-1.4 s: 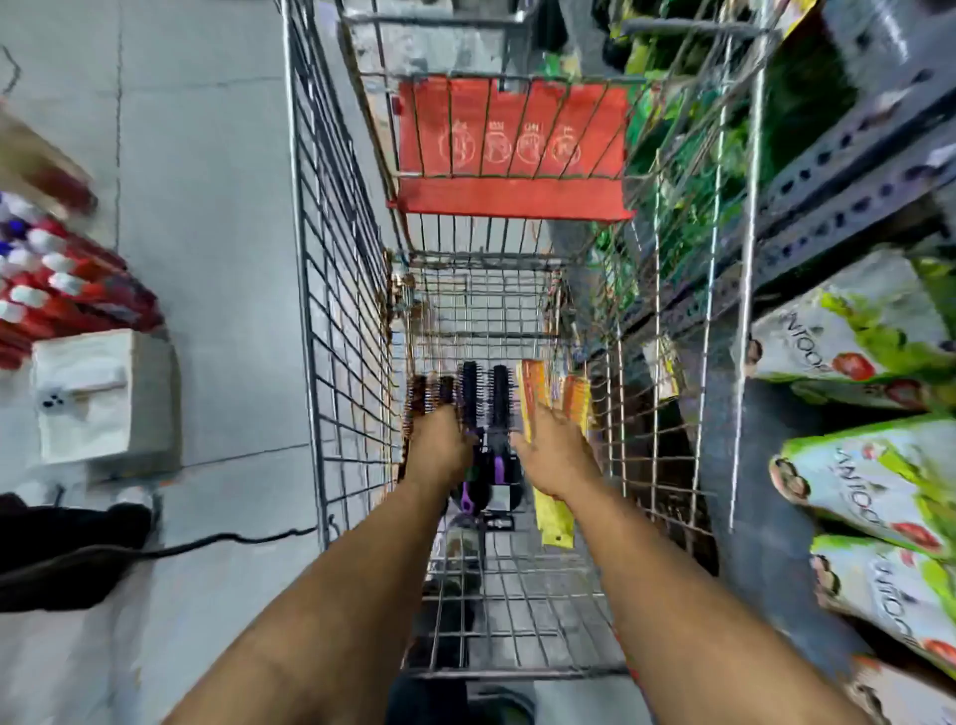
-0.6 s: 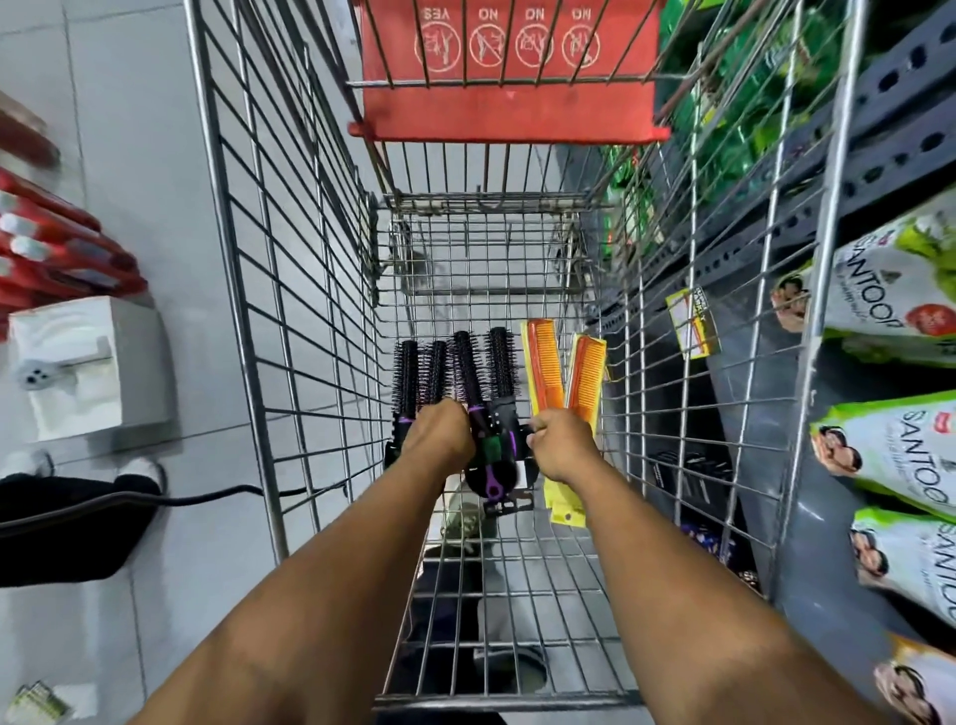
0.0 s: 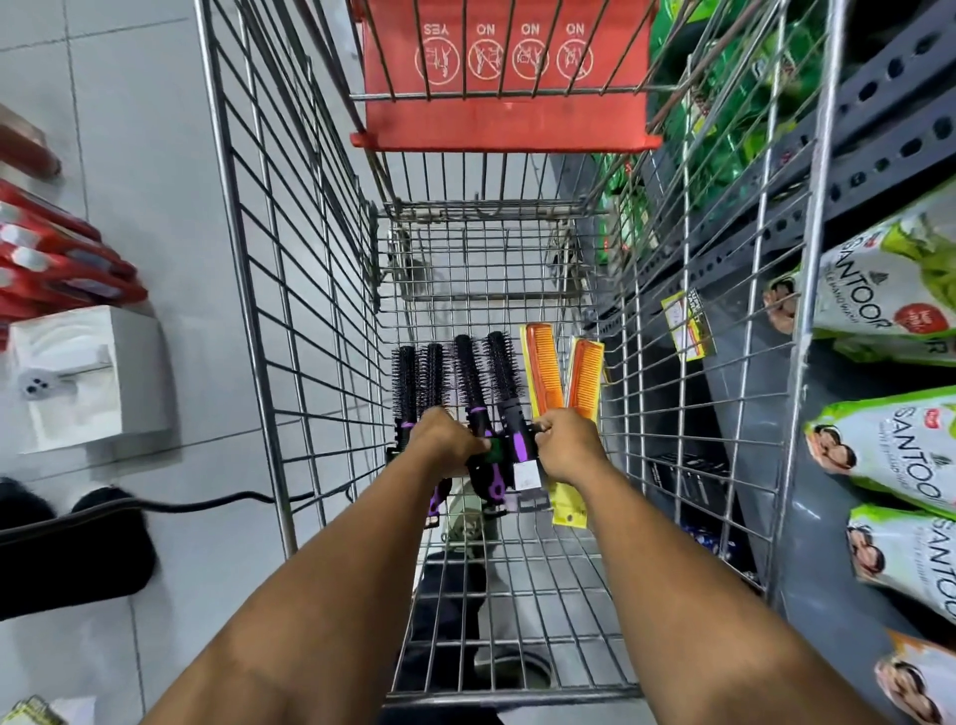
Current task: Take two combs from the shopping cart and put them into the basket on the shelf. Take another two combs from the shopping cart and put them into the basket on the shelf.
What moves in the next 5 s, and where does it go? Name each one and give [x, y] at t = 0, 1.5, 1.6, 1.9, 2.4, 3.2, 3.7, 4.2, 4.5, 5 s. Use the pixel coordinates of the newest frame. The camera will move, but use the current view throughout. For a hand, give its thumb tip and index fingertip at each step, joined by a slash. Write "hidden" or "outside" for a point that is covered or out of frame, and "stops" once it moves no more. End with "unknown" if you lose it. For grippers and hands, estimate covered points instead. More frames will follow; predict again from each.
black and purple round hairbrush: [478, 419] hidden hidden hidden hidden outside outside outside hidden hidden
black and purple round hairbrush with white label: [512, 419] hidden hidden hidden hidden outside hidden hidden hidden hidden

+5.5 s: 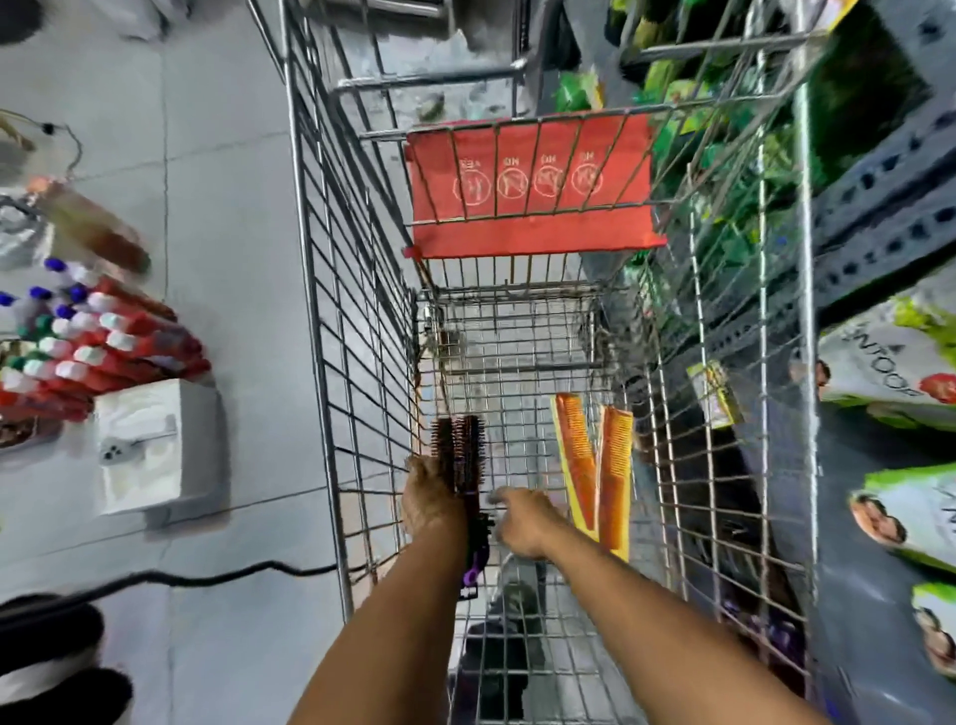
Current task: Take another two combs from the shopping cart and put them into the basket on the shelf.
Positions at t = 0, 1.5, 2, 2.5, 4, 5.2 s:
black and purple round hairbrush: [445, 493] [484, 499] [495, 472] [514, 428] hidden hidden
black and purple round hairbrush: [472, 501] [509, 500] [541, 480] [595, 442] hidden hidden
left hand: [447, 440]/[466, 470] [464, 509]/[461, 496] [486, 489]/[471, 494] [492, 458]/[490, 455] unknown
right hand: [502, 527]/[489, 496] [534, 533]/[525, 525] [572, 505]/[557, 505] [635, 484]/[614, 477] unknown

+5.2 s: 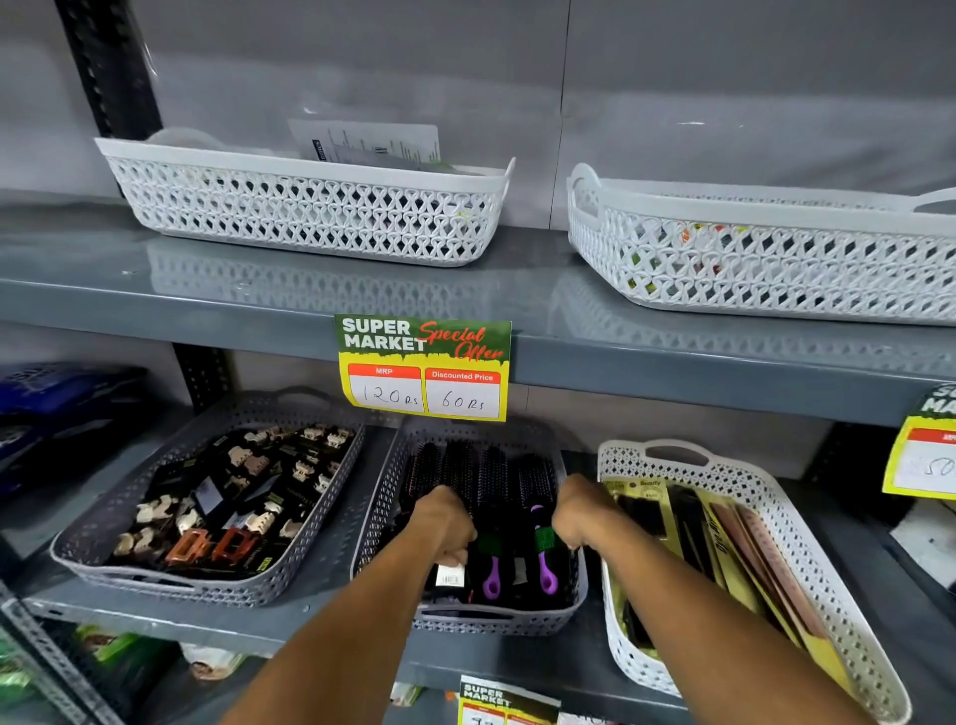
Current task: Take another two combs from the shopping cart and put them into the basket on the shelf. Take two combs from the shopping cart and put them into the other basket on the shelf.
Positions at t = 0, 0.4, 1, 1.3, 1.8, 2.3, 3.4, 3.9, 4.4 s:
left hand: [470, 530]/[472, 528] [472, 510]/[468, 522] [99, 631]/[111, 625] outside outside outside outside outside outside
right hand: [579, 533]/[569, 520] [577, 516]/[559, 499] [308, 545]/[299, 532] outside outside outside outside outside outside

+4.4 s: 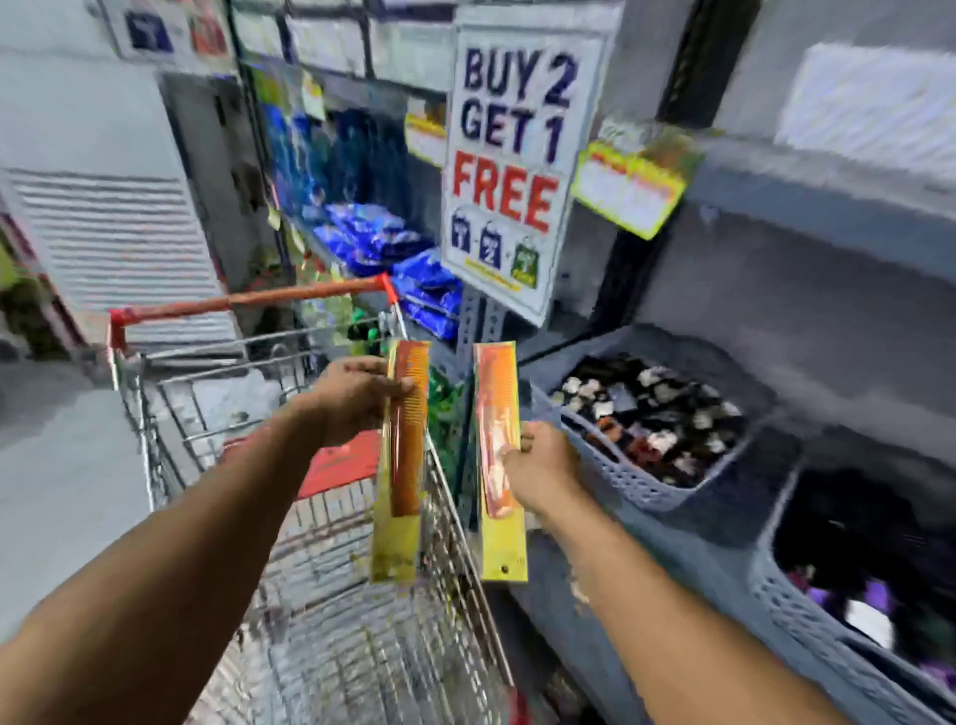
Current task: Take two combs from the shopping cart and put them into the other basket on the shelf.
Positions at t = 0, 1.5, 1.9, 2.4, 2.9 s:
orange comb on yellow card: [402, 459] outside outside outside outside
orange comb on yellow card: [500, 460] outside outside outside outside
left hand: [411, 393]/[405, 394] outside outside outside outside
right hand: [504, 449]/[501, 446] outside outside outside outside

